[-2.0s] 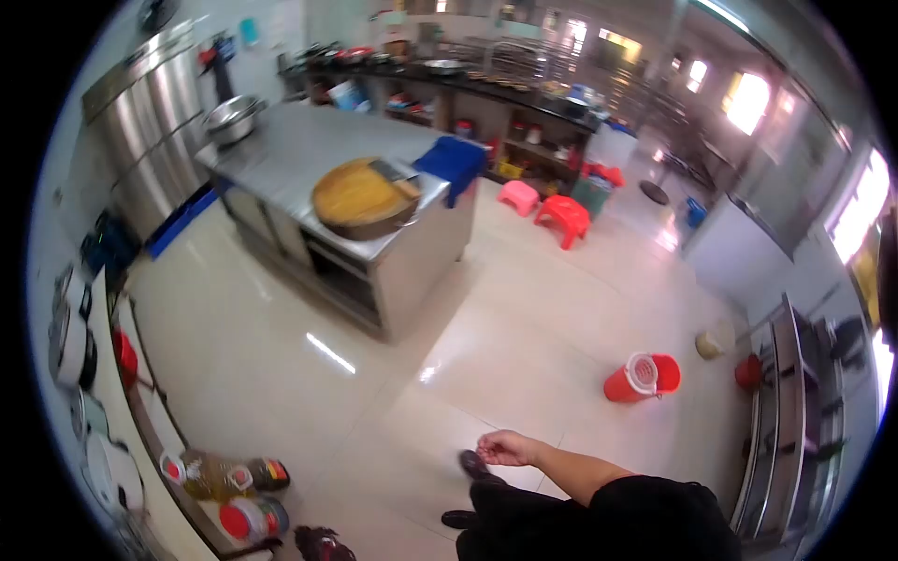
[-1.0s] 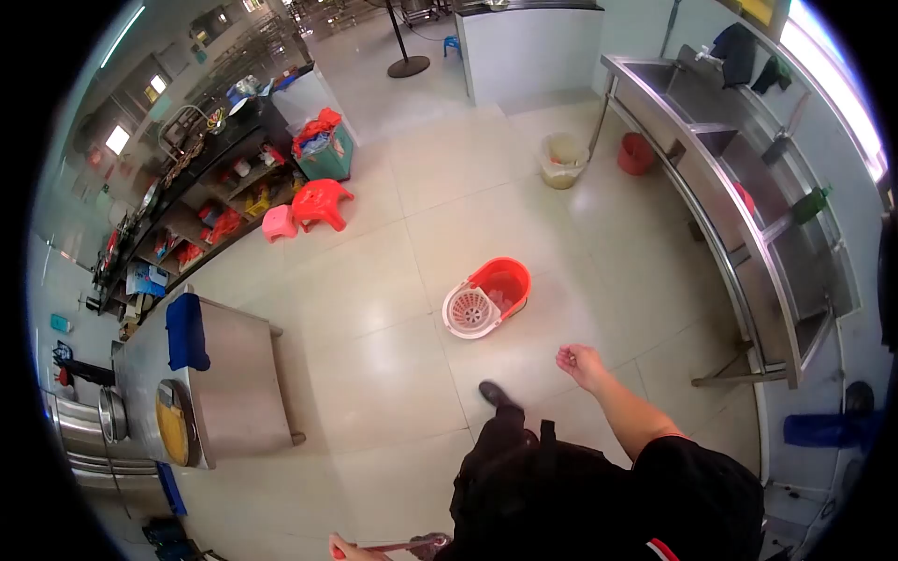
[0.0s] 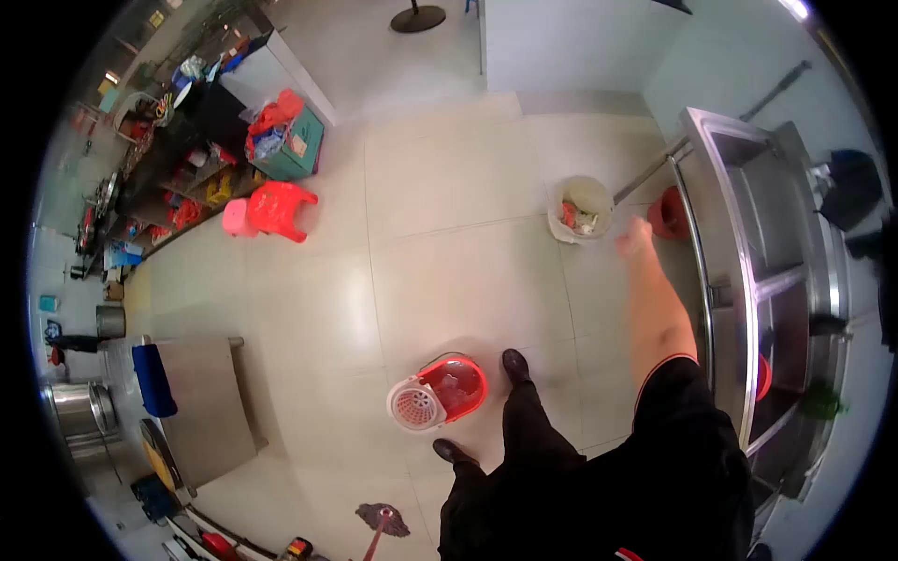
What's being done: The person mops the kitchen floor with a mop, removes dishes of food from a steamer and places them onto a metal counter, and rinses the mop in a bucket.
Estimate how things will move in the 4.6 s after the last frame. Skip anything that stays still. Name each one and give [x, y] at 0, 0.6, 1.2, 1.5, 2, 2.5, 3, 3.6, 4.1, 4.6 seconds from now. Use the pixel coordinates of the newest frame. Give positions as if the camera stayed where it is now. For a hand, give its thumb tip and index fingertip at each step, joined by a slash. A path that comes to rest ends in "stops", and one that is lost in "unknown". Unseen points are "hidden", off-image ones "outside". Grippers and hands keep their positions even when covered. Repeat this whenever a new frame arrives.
red-handled string mop: [375, 541] outside outside outside outside outside outside outside outside outside
left hand: [357, 557]/[356, 559] outside outside outside outside outside outside outside outside outside
right hand: [630, 220]/[629, 220] [567, 368]/[565, 370] outside outside outside outside outside outside outside outside

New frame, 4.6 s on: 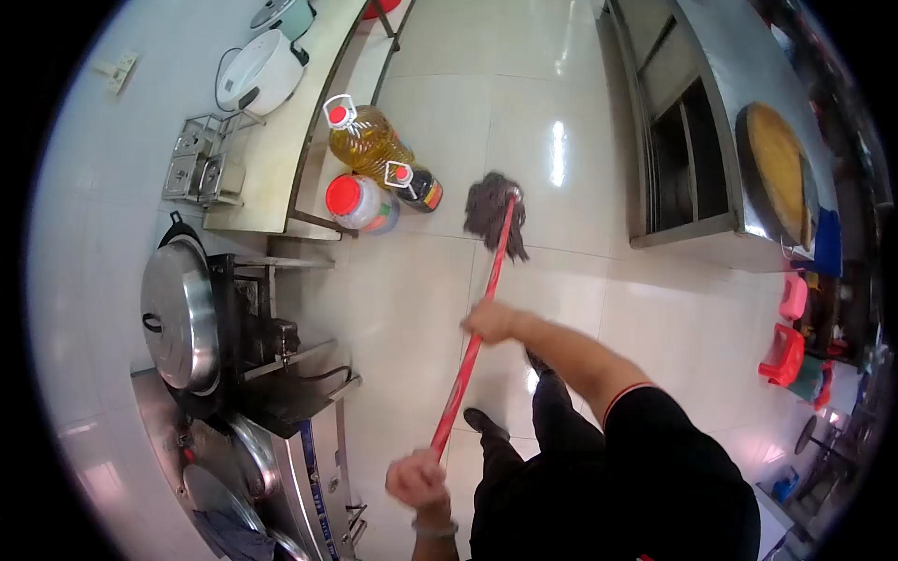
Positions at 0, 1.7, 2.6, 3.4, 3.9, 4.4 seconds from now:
red-handled string mop: [492, 283] hidden [717, 340] [344, 462] [427, 483] [661, 476]

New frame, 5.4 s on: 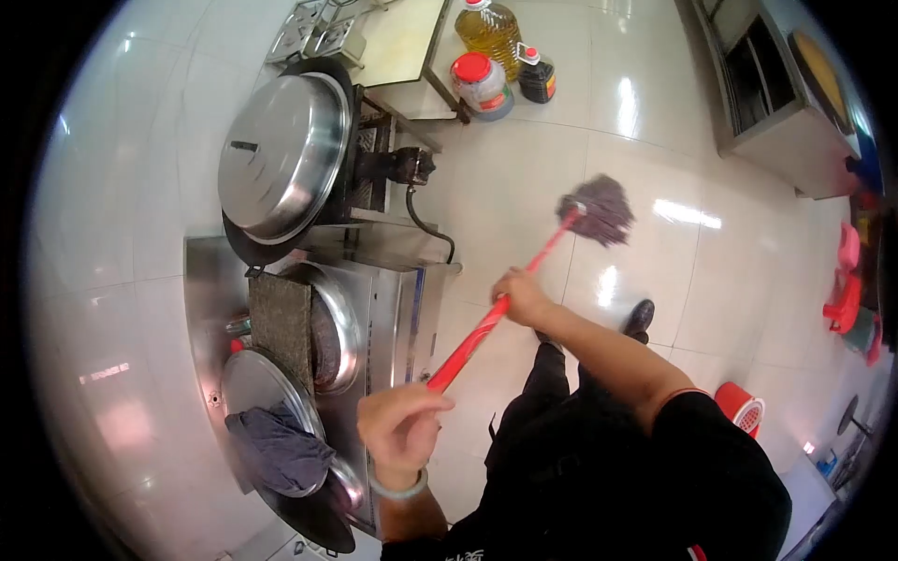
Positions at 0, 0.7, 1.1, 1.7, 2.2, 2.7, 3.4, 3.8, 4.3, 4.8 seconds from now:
red-handled string mop: [532, 266] [438, 301] [657, 359] [745, 404] [741, 455] [732, 495] [765, 539] [768, 532] [769, 540] hidden
left hand: [438, 399]/[446, 395] [255, 394]/[273, 389] [476, 422]/[494, 422] [637, 461]/[637, 462] [557, 436]/[557, 436] [636, 454]/[631, 449] unknown
right hand: [502, 303]/[499, 300] [417, 334]/[424, 327] [574, 371]/[584, 365] [697, 415]/[698, 410] [680, 468]/[683, 462] [691, 487]/[694, 482] [748, 502]/[750, 501] [751, 496]/[753, 495] [745, 501]/[748, 501] [754, 491]/[759, 489]

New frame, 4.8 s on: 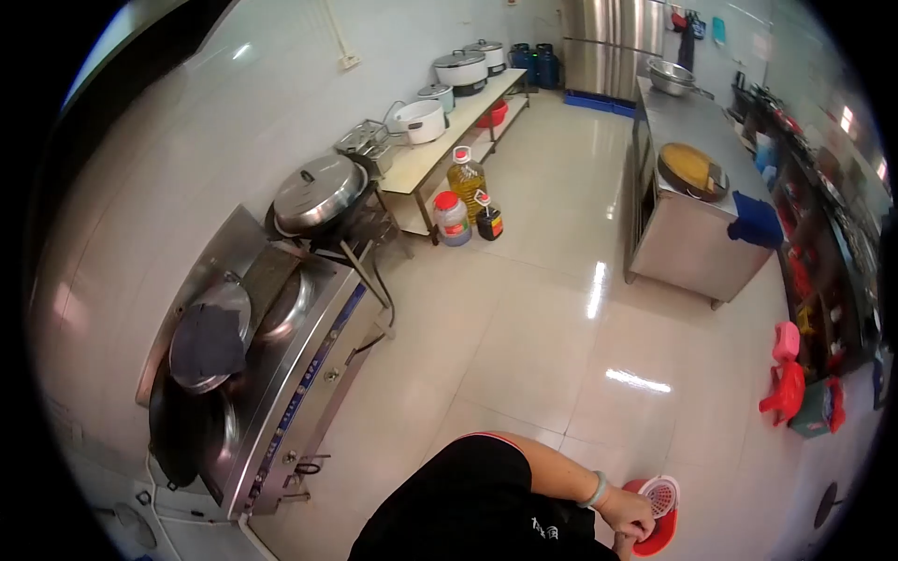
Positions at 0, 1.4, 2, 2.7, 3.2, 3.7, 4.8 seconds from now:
large domed steel wok lid: [319, 192] [319, 192] [319, 192] [293, 173] [256, 217] [256, 257] [262, 229]
left hand: [639, 538]/[637, 537] [330, 204]/[333, 205] [298, 167]/[300, 174] [277, 154]/[279, 158] [233, 194]/[235, 197] [225, 237]/[226, 242] [241, 214]/[243, 214]
right hand: [641, 503]/[649, 502] [508, 286]/[507, 286] [442, 215]/[443, 216] [452, 184]/[452, 187] [381, 170]/[385, 174] [336, 181]/[338, 186] [327, 179]/[330, 178]

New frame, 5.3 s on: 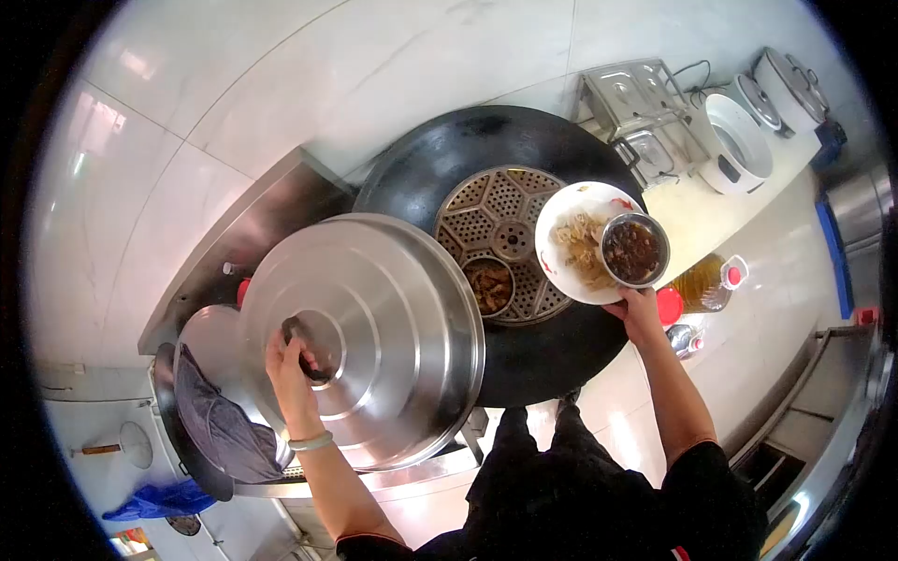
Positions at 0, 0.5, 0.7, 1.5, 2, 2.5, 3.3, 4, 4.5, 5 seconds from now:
large domed steel wok lid: [361, 344] [400, 335] [398, 340] [452, 335] [452, 335] hidden hidden hidden hidden hidden
white plate of food with red pattern: [592, 243] [633, 291] [644, 305] [680, 356] [685, 372] [696, 383] [690, 405] [672, 513] [720, 546] [774, 513]
small steel bowl of dark beans and chili: [634, 250] [673, 300] [682, 314] [709, 369] [700, 400] [690, 413] [668, 424] [653, 522] [703, 560] [762, 529]
small steel bowl of brown meat: [488, 286] [488, 286] [488, 286] [493, 279] [504, 252] [644, 262] [737, 316] [762, 456] [784, 471] [802, 439]
left hand: [295, 340]/[287, 326] [330, 345]/[315, 326] [328, 352]/[313, 337] [504, 302]/[513, 297] [514, 274]/[516, 271] [632, 271]/[633, 266] [732, 299]/[731, 303] [766, 442]/[763, 445] [784, 464]/[782, 465] [801, 438]/[799, 437]
right hand: [620, 288]/[619, 272] [660, 336]/[657, 322] [669, 350]/[666, 335] [692, 398]/[690, 385] [676, 416]/[677, 408] [671, 413]/[672, 409] [658, 400]/[658, 410] [654, 498]/[644, 510] [701, 547]/[699, 551] [760, 523]/[758, 523]

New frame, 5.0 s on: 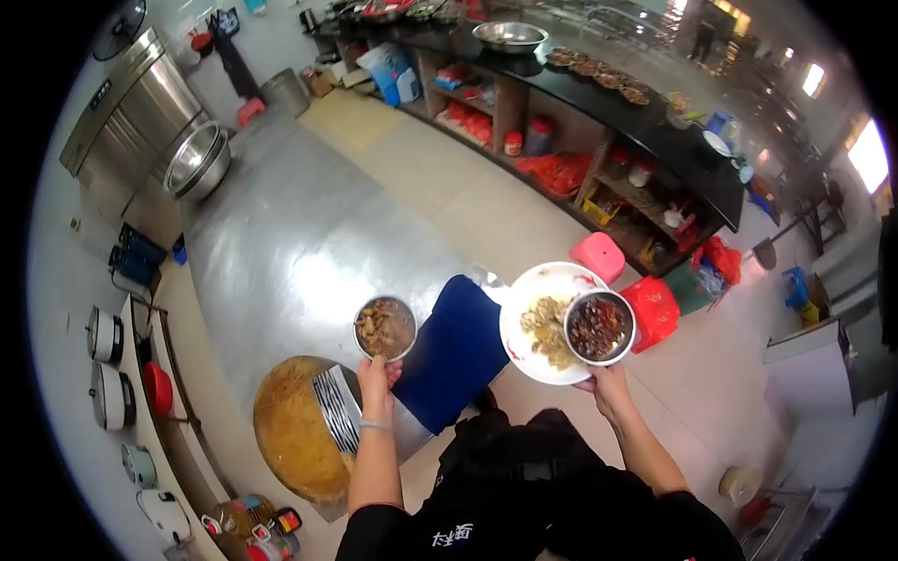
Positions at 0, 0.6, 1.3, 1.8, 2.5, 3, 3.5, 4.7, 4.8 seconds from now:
white plate of food with red pattern: [557, 323] [400, 257] [365, 250] [362, 251] [362, 251] [370, 253] [379, 253] stops
small steel bowl of dark beans and chili: [599, 327] [433, 245] [393, 244] [389, 246] [395, 237] [412, 284] [364, 302] [362, 309] [362, 309]
small steel bowl of brown meat: [384, 328] [336, 313] [320, 273] stops
left hand: [381, 354]/[383, 351] [332, 324]/[334, 321] [313, 279]/[316, 278] [323, 291]/[324, 291] [342, 290]/[333, 292] [355, 286]/[355, 284] [332, 314]/[319, 307] [443, 374]/[434, 364] [445, 380]/[431, 365]
right hand: [586, 359]/[584, 347] [433, 276]/[429, 270] [388, 274]/[386, 270] [416, 249]/[415, 253] [418, 237]/[416, 240] [438, 279]/[438, 283] [386, 297]/[387, 303] [440, 281]/[437, 269] [471, 309]/[462, 286]

